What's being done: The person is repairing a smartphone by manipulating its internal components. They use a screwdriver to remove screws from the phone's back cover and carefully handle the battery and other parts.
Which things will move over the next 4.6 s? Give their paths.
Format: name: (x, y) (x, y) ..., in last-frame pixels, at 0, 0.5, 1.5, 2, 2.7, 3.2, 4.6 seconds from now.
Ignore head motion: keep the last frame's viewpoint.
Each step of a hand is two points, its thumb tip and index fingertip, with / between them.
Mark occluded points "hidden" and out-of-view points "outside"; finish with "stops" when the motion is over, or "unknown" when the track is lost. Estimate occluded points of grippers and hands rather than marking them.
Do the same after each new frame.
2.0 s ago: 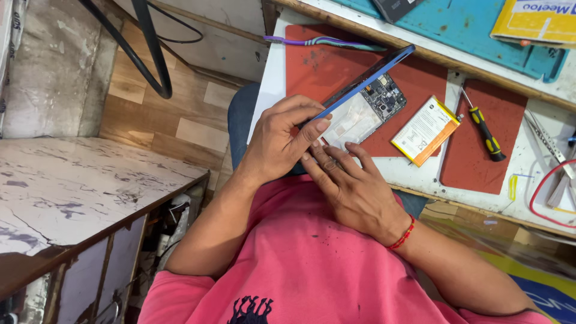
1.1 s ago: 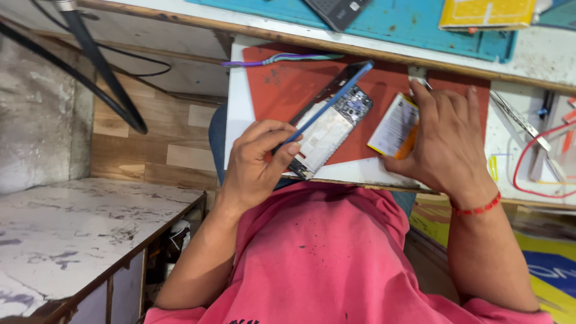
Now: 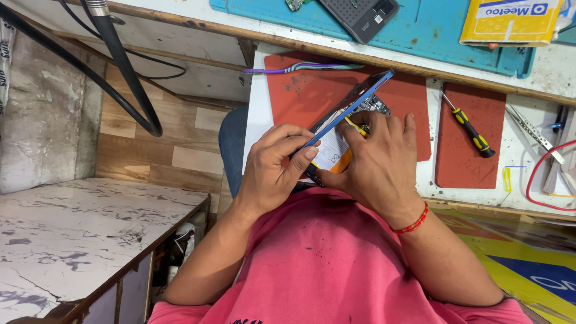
blue phone back frame: (340, 115) (344, 114) (348, 118) (348, 119) (350, 115) (345, 105) (353, 113)
left hand: (316, 150)/(315, 141) (315, 151)/(315, 143) (332, 159)/(323, 140) (332, 161)/(324, 141) (330, 154)/(323, 139) (321, 140)/(317, 138) (328, 152)/(319, 147)
right hand: (322, 173)/(342, 125) (322, 167)/(347, 127) (382, 157)/(375, 128) (378, 147)/(370, 123) (374, 135)/(373, 123) (358, 106)/(364, 97) (365, 104)/(370, 100)

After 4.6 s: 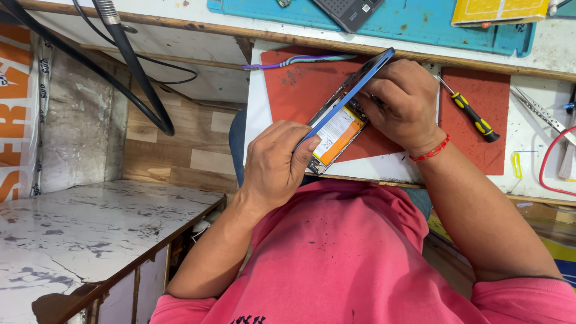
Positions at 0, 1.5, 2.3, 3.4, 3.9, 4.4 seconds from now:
blue phone back frame: (342, 99) (331, 108) (334, 110) (340, 109) stops
right hand: (360, 92)/(363, 87) (354, 97)/(357, 81) (357, 107)/(353, 89) (376, 114)/(356, 105) (379, 112)/(356, 105) (378, 109)/(360, 105)

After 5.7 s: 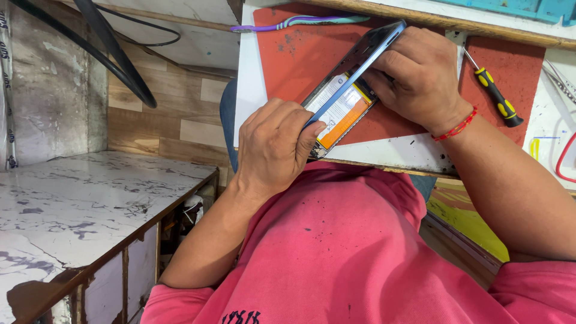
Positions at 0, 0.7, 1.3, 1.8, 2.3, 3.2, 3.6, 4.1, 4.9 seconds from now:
blue phone back frame: (349, 76) (353, 73) (356, 73) (349, 81) (347, 83) (342, 85) (342, 85) (342, 86) (346, 82)
right hand: (366, 72)/(367, 60) (367, 65)/(377, 61) (363, 59)/(382, 62) (367, 68)/(366, 52) (371, 73)/(369, 57) (368, 80)/(365, 62) (363, 82)/(364, 64) (374, 87)/(358, 81) (369, 88)/(364, 74)

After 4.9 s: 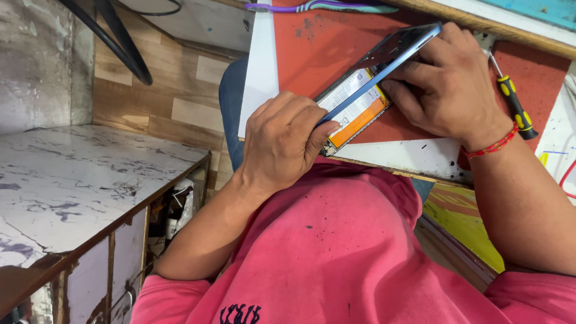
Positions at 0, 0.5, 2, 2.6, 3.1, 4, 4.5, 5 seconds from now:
right hand: (388, 86)/(385, 71) (390, 76)/(389, 56) (385, 80)/(386, 60) (385, 79)/(390, 60) (395, 85)/(381, 73) (403, 94)/(385, 84) (399, 93)/(380, 79) (406, 95)/(412, 87)

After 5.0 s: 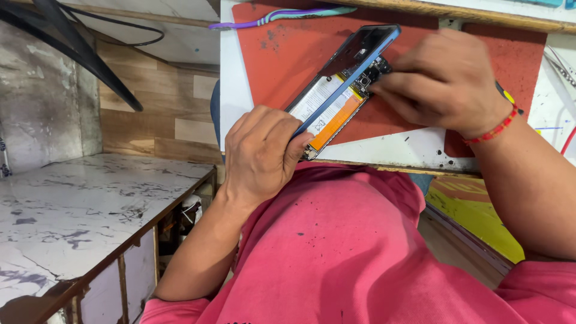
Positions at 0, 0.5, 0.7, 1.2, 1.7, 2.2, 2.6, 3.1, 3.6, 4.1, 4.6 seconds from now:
blue phone back frame: (338, 85) (331, 94) (337, 87) (338, 94) stops
left hand: (315, 132)/(297, 129) (305, 116)/(312, 96) (311, 108)/(324, 93) (315, 89)/(337, 79) (328, 84)/(331, 79) (330, 87)/(329, 83) (334, 77)/(335, 76) (332, 79)/(333, 76) (325, 81)/(324, 83) (327, 82)/(329, 80) (325, 83)/(324, 83)
right hand: (379, 89)/(382, 82) (398, 67)/(386, 63) (401, 65)/(386, 58) (396, 73)/(388, 67) (392, 80)/(387, 68) (387, 77)/(389, 66) (380, 102)/(382, 90) (370, 100)/(365, 89) (367, 99)/(362, 85) (364, 104)/(365, 95) (375, 95)/(368, 79)

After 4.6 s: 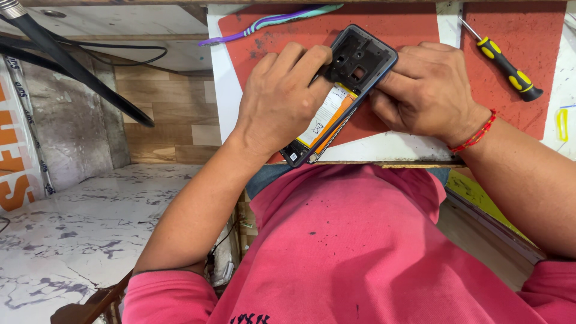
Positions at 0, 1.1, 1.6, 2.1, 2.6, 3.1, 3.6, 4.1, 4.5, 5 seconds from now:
left hand: (321, 85)/(319, 85) (323, 85)/(317, 88) (322, 80)/(318, 84) (319, 82)/(317, 87) (331, 87)/(325, 83) (323, 88)/(323, 84) (316, 93)/(313, 96) (320, 90)/(314, 97) (319, 89)/(316, 91) (325, 86)/(318, 89)
right hand: (377, 89)/(367, 75) (371, 101)/(367, 87) (370, 100)/(360, 85) (368, 101)/(359, 85) (361, 100)/(349, 75) (381, 95)/(377, 86) (379, 93)/(370, 83) (373, 96)/(370, 85) (377, 100)/(351, 87) (370, 101)/(352, 88)

